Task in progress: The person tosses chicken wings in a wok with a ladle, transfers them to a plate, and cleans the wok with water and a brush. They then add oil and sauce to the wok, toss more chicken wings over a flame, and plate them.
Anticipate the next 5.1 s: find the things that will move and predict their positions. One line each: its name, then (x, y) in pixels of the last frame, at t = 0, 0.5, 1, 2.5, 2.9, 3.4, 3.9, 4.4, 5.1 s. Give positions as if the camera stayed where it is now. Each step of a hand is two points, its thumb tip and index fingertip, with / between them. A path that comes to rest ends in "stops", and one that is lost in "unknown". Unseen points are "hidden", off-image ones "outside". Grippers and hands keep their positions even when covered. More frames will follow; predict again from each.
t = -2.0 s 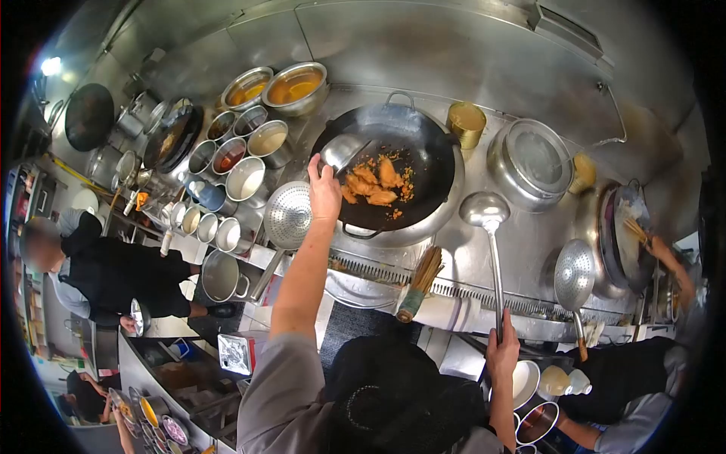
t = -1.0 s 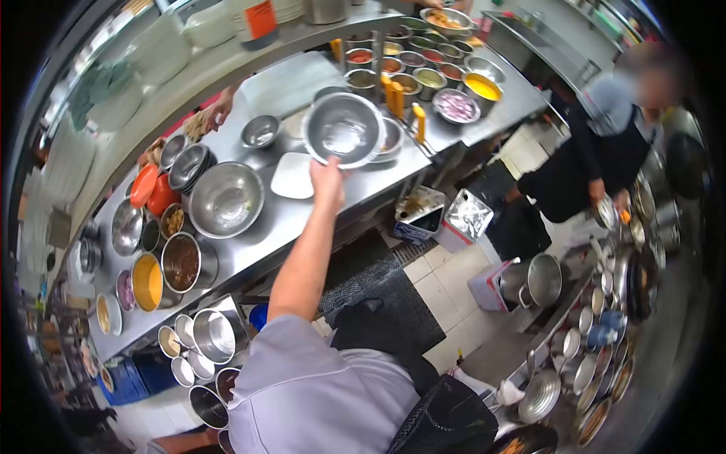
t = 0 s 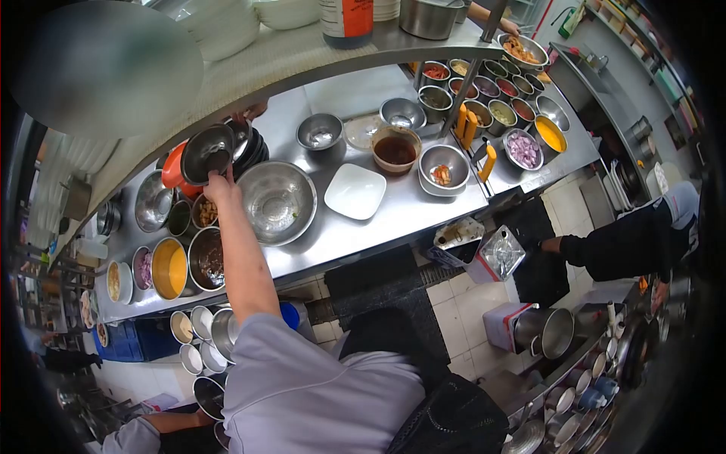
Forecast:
white cloth: (503, 430) (503, 430) (503, 430) outside outside outside outside outside (471, 452)
left hand: (213, 164)/(210, 161) (213, 166)/(209, 164) (402, 206)/(400, 201) outside outside outside outside outside (465, 451)/(466, 449)
right hand: (502, 438)/(500, 436) (501, 444)/(496, 441) outside outside outside outside outside outside outside

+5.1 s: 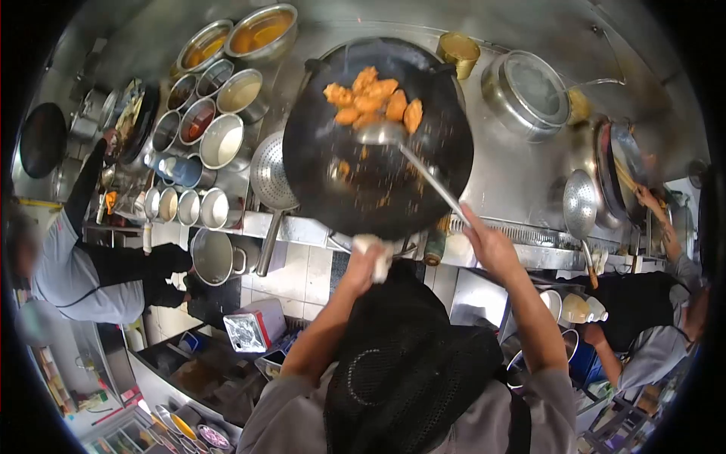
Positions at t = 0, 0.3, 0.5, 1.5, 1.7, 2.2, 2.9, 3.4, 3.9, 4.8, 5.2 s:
long steel ladle with wooden grip: (420, 167) (420, 214) (421, 197) (437, 168) (460, 137) (440, 66) (377, 149) (408, 170) (411, 170) (429, 228) (406, 191)
black wok: (378, 142) (375, 146) (376, 148) (386, 141) (383, 133) (361, 104) (370, 132) (372, 123) (380, 127) (373, 119) (377, 132)
batch of fried chicken wings: (372, 100) (363, 154) (363, 155) (382, 111) (374, 133) (344, 91) (356, 119) (380, 118) (388, 126) (393, 156) (385, 135)
white cloth: (374, 255) (362, 243) (367, 232) (385, 262) (378, 221) (360, 205) (344, 218) (345, 212) (342, 211) (347, 229) (345, 221)
left hand: (381, 245)/(378, 237) (370, 225)/(372, 223) (372, 215)/(375, 212) (394, 246)/(390, 233) (383, 205)/(385, 200) (367, 186)/(370, 173) (351, 204)/(352, 200) (352, 200)/(353, 195) (353, 200)/(354, 196) (352, 220)/(346, 204) (354, 208)/(354, 201)
right hand: (470, 231)/(468, 207) (503, 267)/(493, 244) (504, 250)/(493, 224) (492, 239)/(491, 208) (488, 253)/(498, 221) (457, 185)/(476, 149) (411, 182)/(398, 188) (444, 236)/(435, 228) (444, 216)/(436, 219) (446, 267)/(442, 260) (431, 240)/(424, 232)

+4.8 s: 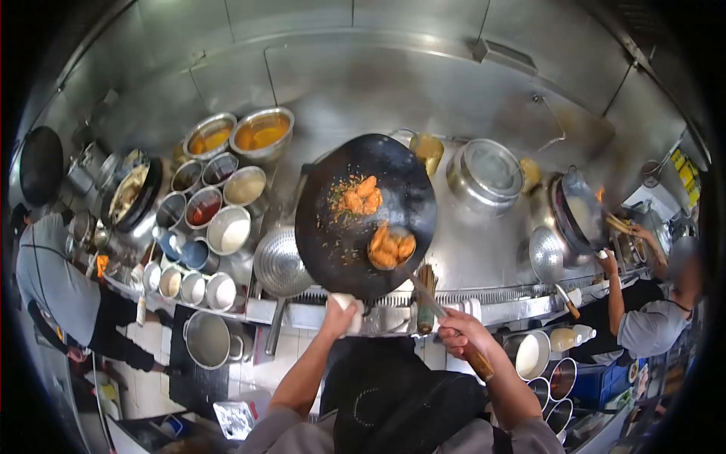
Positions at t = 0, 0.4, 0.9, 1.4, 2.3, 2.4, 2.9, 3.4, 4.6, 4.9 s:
long steel ladle with wooden grip: (424, 291) (403, 266) (410, 257) (387, 258) (406, 272) (413, 278) (416, 271) (411, 266) (413, 229) (414, 233)
black wok: (365, 216) (372, 225) (373, 225) (366, 220) (376, 222) (380, 227) (381, 232) (371, 229) (373, 220) (377, 224)
batch of fried chicken wings: (388, 243) (382, 226) (384, 217) (361, 217) (381, 228) (386, 236) (395, 232) (392, 223) (379, 175) (392, 179)
white cloth: (348, 311) (350, 300) (358, 295) (344, 297) (348, 311) (356, 306) (360, 299) (358, 299) (343, 303) (356, 301)
left hand: (352, 302)/(345, 289) (357, 288)/(357, 284) (363, 282)/(365, 279) (350, 287)/(349, 283) (351, 302)/(344, 290) (361, 296)/(358, 289) (367, 284)/(370, 286) (363, 283)/(366, 283) (350, 300)/(336, 284) (364, 290)/(367, 285)
right hand: (442, 317)/(438, 314) (428, 299)/(421, 295) (439, 303)/(430, 295) (410, 293)/(400, 286) (440, 306)/(429, 301) (447, 309)/(436, 304) (446, 309)/(435, 302) (440, 309)/(428, 300) (466, 290)/(441, 275) (449, 307)/(435, 282)

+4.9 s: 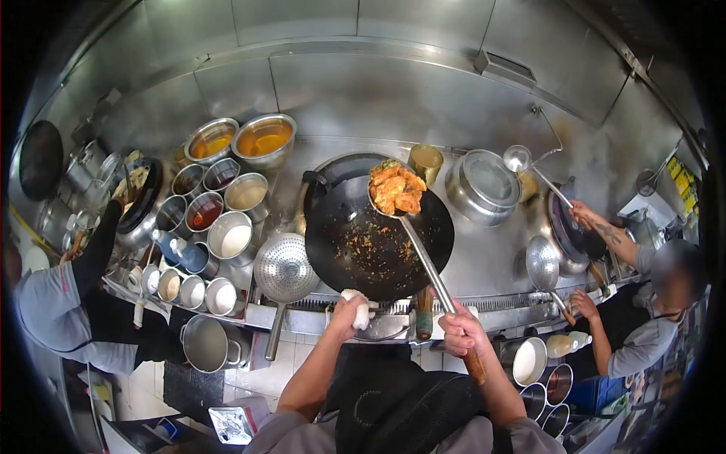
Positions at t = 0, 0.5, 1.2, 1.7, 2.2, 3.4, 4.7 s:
long steel ladle with wooden grip: (416, 242) (411, 255) (420, 287) (402, 224) (402, 250) (415, 224) (427, 258)
black wok: (379, 233) (374, 229) (343, 217) (346, 219) (363, 237) (364, 217) (385, 248)
batch of fried chicken wings: (396, 188) (391, 210) (389, 253) (370, 175) (383, 198) (388, 164) (401, 207)
white cloth: (357, 308) (363, 298) (335, 312) (333, 311) (356, 316) (345, 314) (368, 311)
left hand: (365, 297)/(368, 292) (366, 283)/(368, 283) (338, 302)/(330, 287) (338, 304)/(326, 283) (361, 306)/(361, 301) (350, 304)/(340, 289) (375, 298)/(376, 297)
right hand: (450, 313)/(436, 289) (444, 316)/(431, 296) (446, 318)/(438, 308) (452, 286)/(430, 264) (430, 323)/(421, 298) (466, 301)/(442, 276) (467, 327)/(451, 301)

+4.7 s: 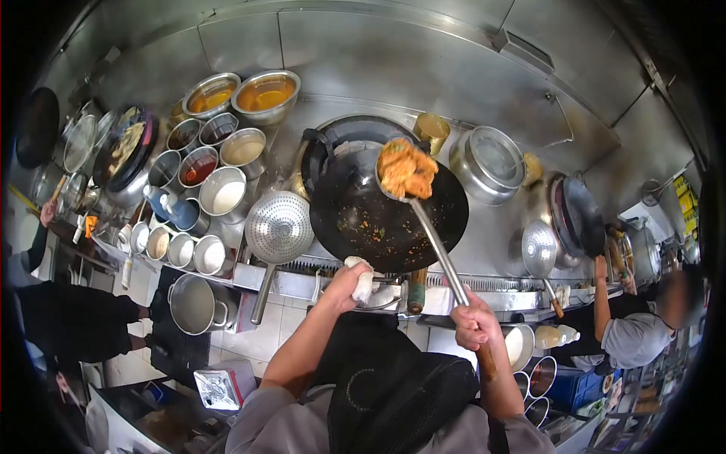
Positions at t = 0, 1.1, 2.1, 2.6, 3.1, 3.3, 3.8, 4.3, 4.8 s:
long steel ladle with wooden grip: (429, 227) (429, 216) (299, 430) outside outside outside outside outside outside
black wok: (388, 210) (376, 175) stops
batch of fried chicken wings: (406, 170) (399, 166) outside outside outside outside outside outside outside
white cloth: (361, 278) (358, 242) (357, 447) outside outside outside outside outside outside
left hand: (369, 265)/(370, 264) (362, 228)/(365, 229) (338, 442)/(340, 437) outside outside outside outside outside outside
right hand: (464, 305)/(449, 276) (465, 277)/(447, 256) (376, 413)/(343, 406) outside outside outside outside outside outside

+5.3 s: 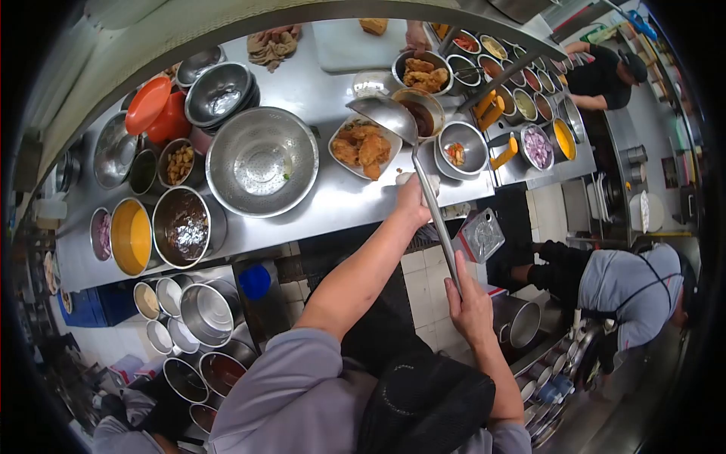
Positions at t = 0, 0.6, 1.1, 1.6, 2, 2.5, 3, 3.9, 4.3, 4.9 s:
long steel ladle with wooden grip: (424, 182) (415, 198) (512, 312) outside outside outside outside outside stops
white cloth: (417, 184) (431, 189) (459, 299) (461, 393) (467, 398) (471, 420) (471, 420) (471, 420) (473, 420) (454, 438)
bamboo wok brush: hidden hidden (398, 439) (398, 439) (398, 439) (398, 439) (398, 439) (398, 439) outside outside
left hand: (421, 164)/(428, 172) (427, 161)/(432, 167) (473, 297)/(472, 294) (459, 398)/(469, 392) (466, 396)/(472, 395) (475, 439)/(483, 441) outside (474, 405)/(485, 406) (471, 417)/(473, 417) (446, 442)/(448, 441)
right hand: (447, 278)/(458, 247) (444, 286)/(457, 258) (464, 369)/(484, 354) outside outside outside outside (383, 450)/outside (403, 444)/outside outside

